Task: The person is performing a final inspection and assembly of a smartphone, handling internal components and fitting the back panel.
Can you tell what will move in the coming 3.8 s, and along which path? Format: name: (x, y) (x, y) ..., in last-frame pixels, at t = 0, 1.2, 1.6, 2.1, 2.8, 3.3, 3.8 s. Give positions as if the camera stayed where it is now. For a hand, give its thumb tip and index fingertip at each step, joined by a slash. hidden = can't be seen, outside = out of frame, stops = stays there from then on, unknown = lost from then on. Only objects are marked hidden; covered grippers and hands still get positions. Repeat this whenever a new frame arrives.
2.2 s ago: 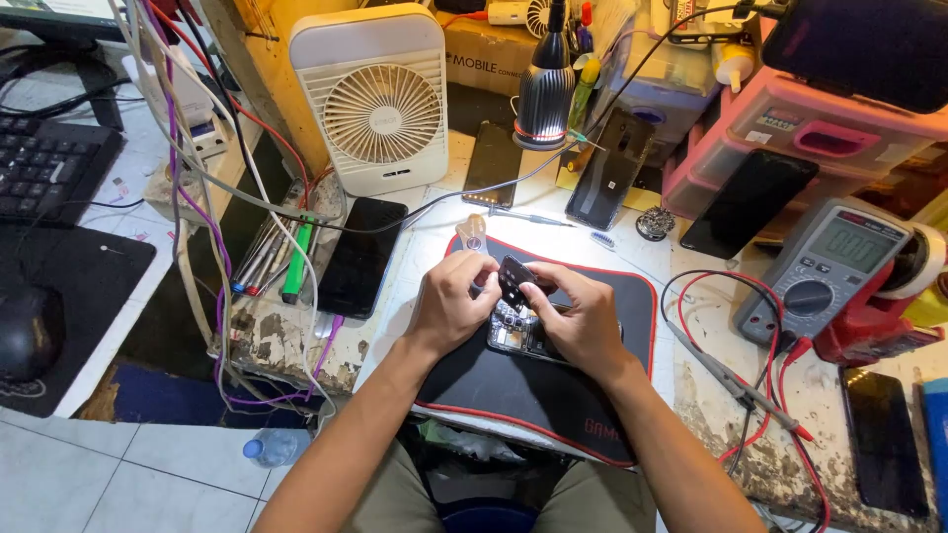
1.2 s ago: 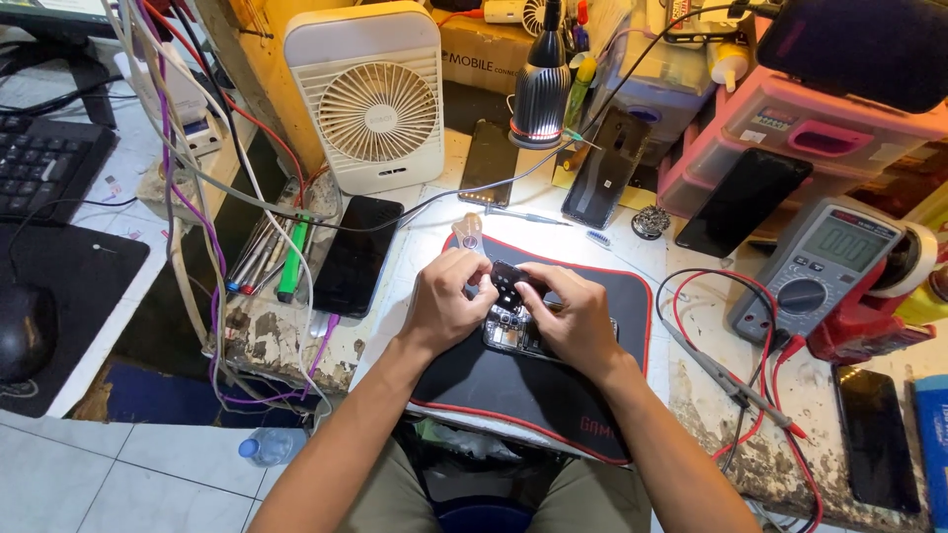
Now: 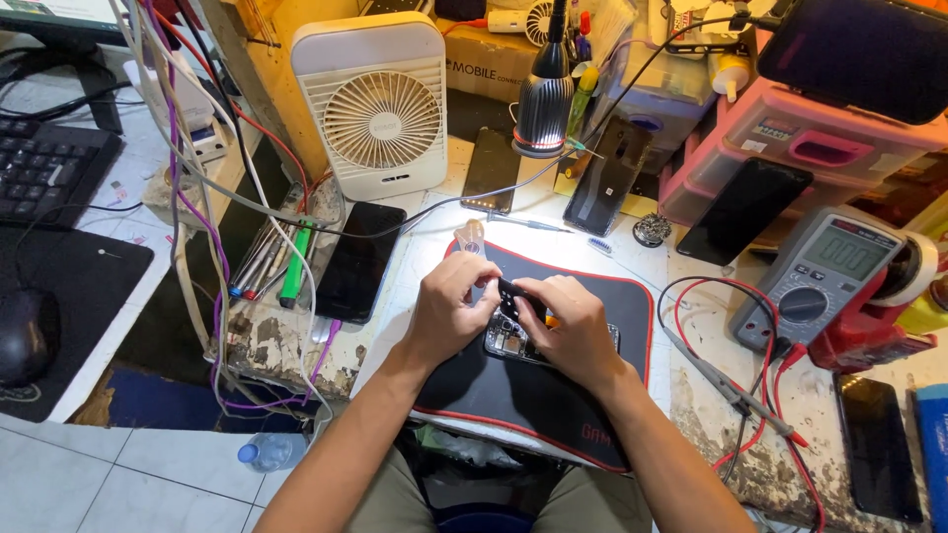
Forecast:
right hand: (518, 300)/(514, 287) (518, 299)/(514, 284) (524, 293)/(515, 281) (528, 291)/(517, 276) (534, 287)/(527, 273) (527, 291)/(519, 275) (526, 290)/(515, 284)

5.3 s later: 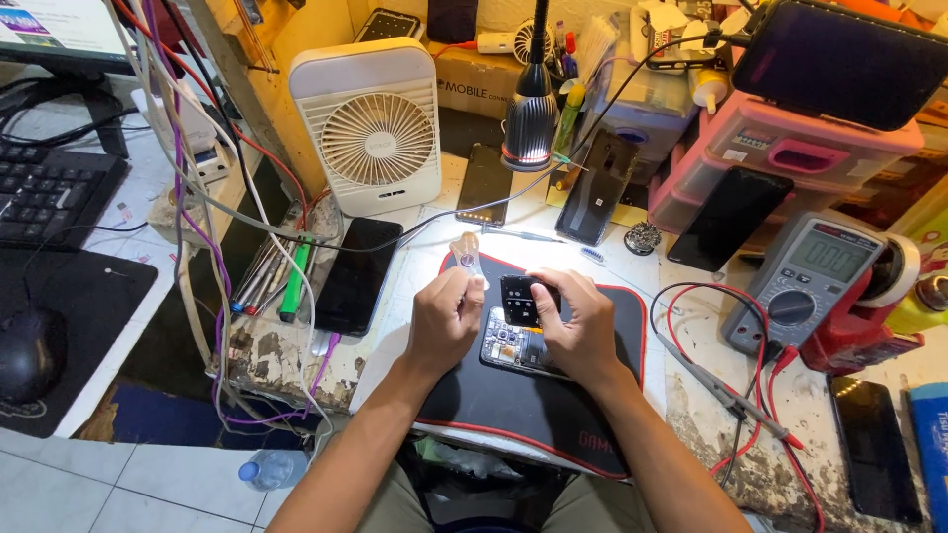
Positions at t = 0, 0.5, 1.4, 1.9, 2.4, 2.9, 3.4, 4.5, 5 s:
small black motherboard cover: (520, 301) (514, 305) (511, 307) (511, 304) (509, 301) (510, 298) (505, 296) (499, 317) (501, 314)
left hand: (471, 281)/(473, 304) (494, 287)/(499, 286) (480, 296)/(481, 302) (488, 289)/(490, 288) (490, 284)/(490, 287) (499, 289)/(500, 291) (494, 286)/(497, 279) (499, 297)/(505, 303) (498, 294)/(506, 299)
right hand: (535, 287)/(528, 275) (518, 301)/(513, 287) (520, 300)/(514, 286) (520, 299)/(516, 286) (518, 302)/(511, 289) (517, 297)/(515, 285) (523, 297)/(525, 291) (516, 302)/(515, 308) (518, 302)/(512, 305)

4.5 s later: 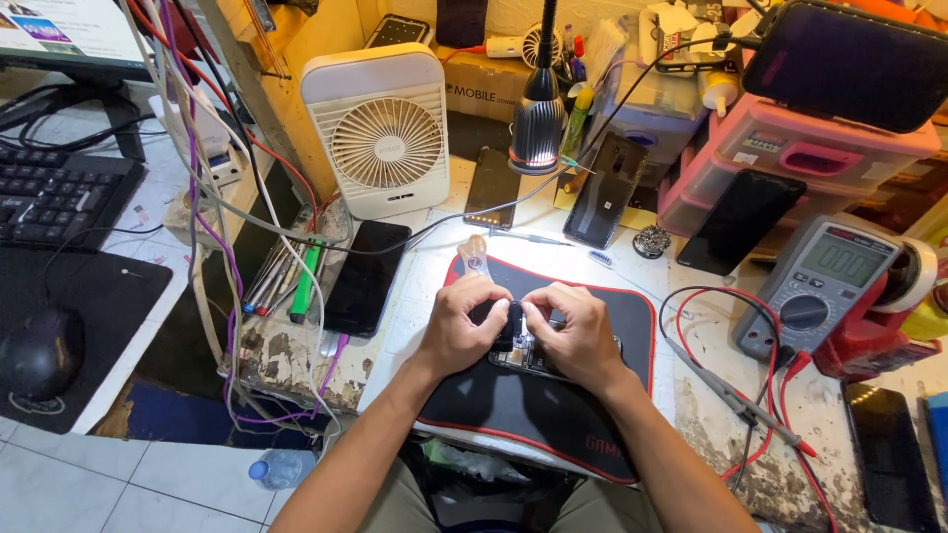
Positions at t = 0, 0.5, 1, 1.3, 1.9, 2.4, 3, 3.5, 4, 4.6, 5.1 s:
small black motherboard cover: (507, 320) (509, 318) (506, 323) (509, 321) (505, 321) (509, 323) (499, 315) (509, 317) (510, 322) (512, 301) (502, 316)
right hand: (524, 305)/(522, 311) (526, 306)/(520, 308) (526, 311)/(526, 317) (534, 304)/(531, 310) (526, 309)/(521, 314) (526, 312)/(526, 316) (560, 292)/(556, 299) (529, 305)/(524, 302) (527, 306)/(527, 307) (534, 295)/(527, 290) (543, 284)/(539, 306)

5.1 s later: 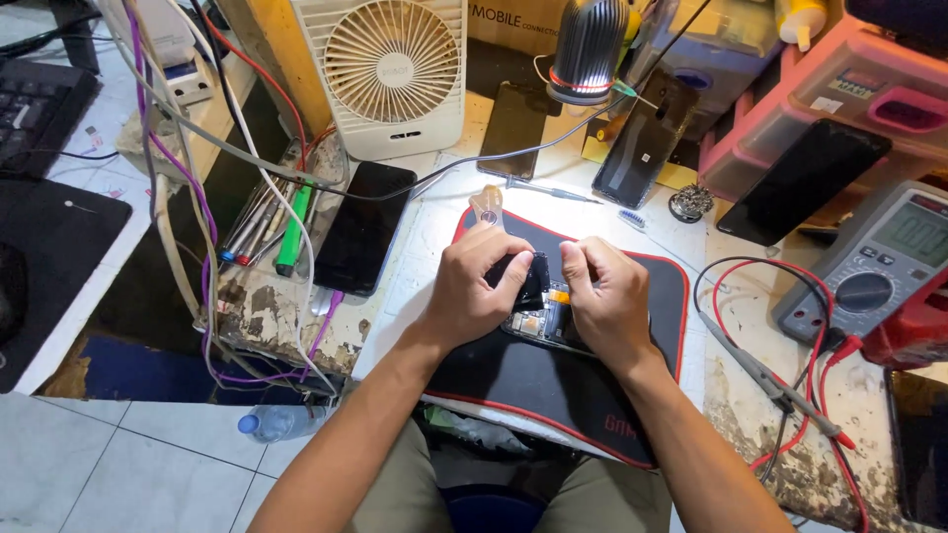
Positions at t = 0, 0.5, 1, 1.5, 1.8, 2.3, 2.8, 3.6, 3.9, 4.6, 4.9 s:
right hand: (572, 246)/(564, 271) (548, 260)/(543, 264) (548, 269)/(544, 277) (557, 270)/(554, 277) (585, 266)/(581, 285) (590, 245)/(570, 250) (571, 259)/(560, 260) (548, 280)/(553, 289) (549, 282)/(553, 290) (551, 279)/(551, 288) (559, 266)/(551, 272)

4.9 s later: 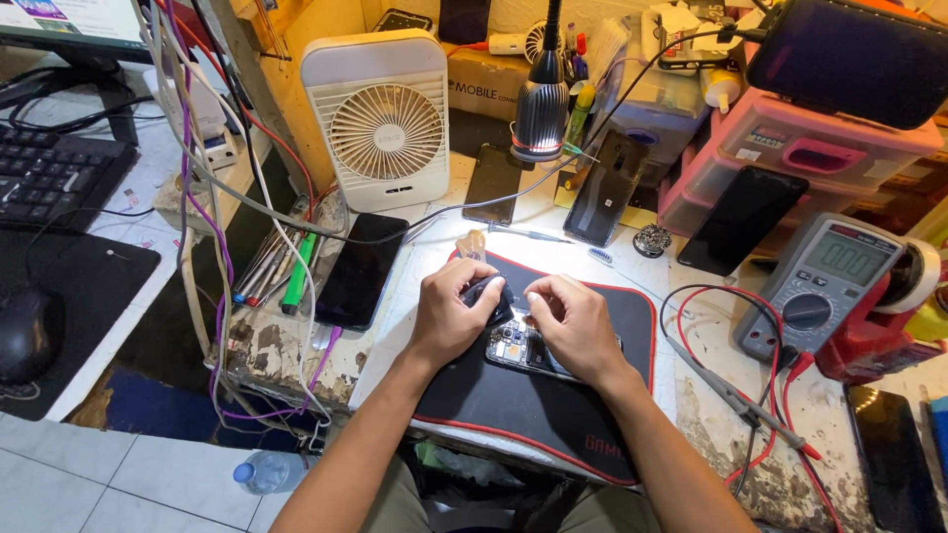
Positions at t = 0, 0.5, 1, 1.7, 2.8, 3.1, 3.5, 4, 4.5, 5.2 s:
small black motherboard cover: (493, 302) (496, 302) (495, 300) (494, 290) (515, 316) (511, 311) (514, 313) (520, 319) (518, 320) (518, 312)
left hand: (499, 279)/(498, 283) (511, 290)/(506, 289) (494, 274)/(498, 285) (482, 265)/(488, 271) (513, 299)/(521, 295) (504, 289)/(511, 290) (508, 293)/(515, 290) (514, 297)/(523, 298) stops
right hand: (533, 295)/(526, 301) (525, 300)/(523, 300) (555, 276)/(544, 310) (523, 308)/(527, 329) (533, 305)/(531, 302) (533, 303)/(527, 300) (534, 305)/(528, 301) (535, 306)/(538, 310) stops

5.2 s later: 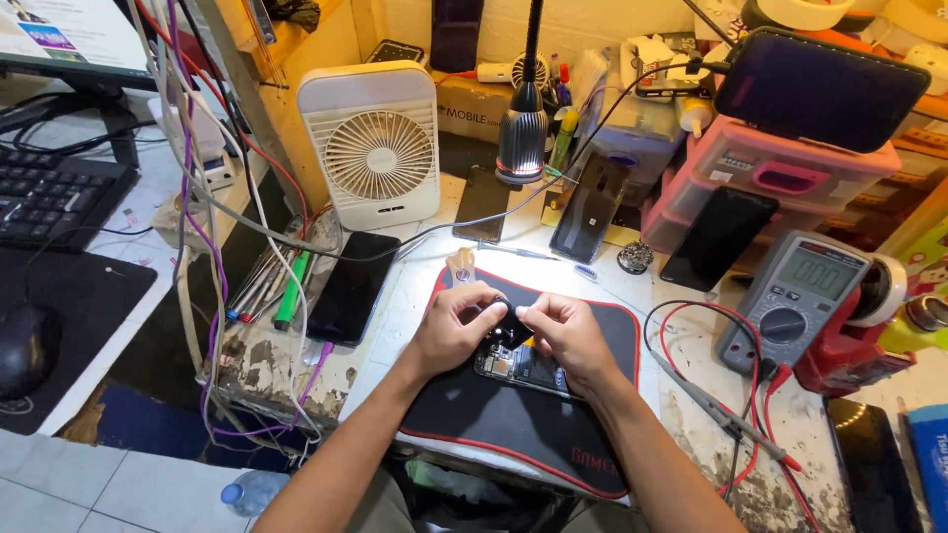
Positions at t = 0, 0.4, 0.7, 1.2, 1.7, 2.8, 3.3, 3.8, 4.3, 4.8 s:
small black motherboard cover: (507, 326) (503, 299) (507, 308) (498, 298) (503, 290) (508, 291) (512, 291) (512, 289) (515, 291) (515, 298)
left hand: (505, 307)/(509, 312) (516, 284)/(524, 287) (530, 296)/(538, 283) (517, 290)/(526, 273) (521, 279)/(530, 271) (527, 279)/(528, 278) (524, 283)/(530, 275) (523, 282)/(531, 273) (524, 284)/(533, 273) (529, 289)/(523, 295)
right hand: (520, 314)/(525, 326) (526, 312)/(520, 309) (528, 308)/(521, 311) (522, 299)/(514, 309) (532, 290)/(528, 298) (532, 299)/(524, 304) (538, 293)/(535, 307) (536, 299)/(531, 311) (540, 288)/(533, 292) (543, 293)/(545, 303)

